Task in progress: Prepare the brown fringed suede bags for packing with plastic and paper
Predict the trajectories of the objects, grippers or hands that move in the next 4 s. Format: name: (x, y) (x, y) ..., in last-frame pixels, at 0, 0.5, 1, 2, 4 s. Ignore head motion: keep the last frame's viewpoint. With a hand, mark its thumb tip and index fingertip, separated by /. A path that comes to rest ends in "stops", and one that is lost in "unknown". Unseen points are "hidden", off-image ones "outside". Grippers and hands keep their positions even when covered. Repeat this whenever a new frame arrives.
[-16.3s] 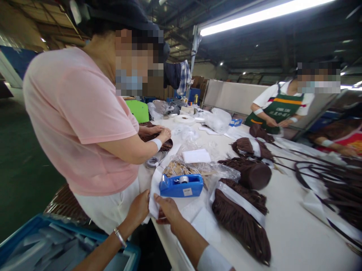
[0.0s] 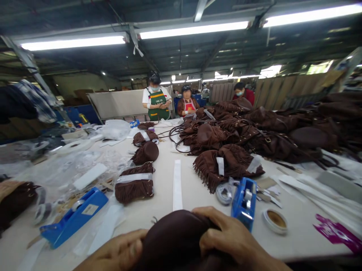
brown fringed suede bag: (176, 241) (180, 236) (180, 240) (191, 263) (175, 200)
right hand: (207, 259)/(199, 252) (212, 253)/(209, 242) (201, 238)/(209, 234) (220, 250)/(214, 192) (172, 195)/(171, 186)

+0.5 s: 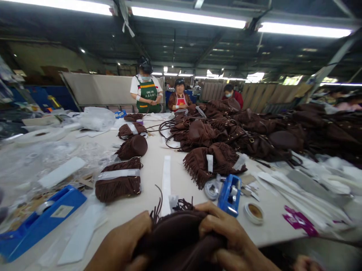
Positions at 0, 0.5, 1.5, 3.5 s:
brown fringed suede bag: (175, 241) (176, 245) (188, 270) (166, 198)
left hand: (154, 246)/(152, 249) (149, 246)/(163, 234) (185, 228)/(170, 227) unknown
right hand: (211, 257)/(209, 247) (197, 241)/(206, 236) (218, 253)/(211, 192) (163, 192)/(162, 183)

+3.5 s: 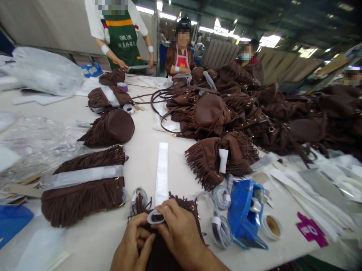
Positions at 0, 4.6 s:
brown fringed suede bag: (164, 242) (172, 248)
paper-wrapped coiled strap: (156, 218) (172, 252)

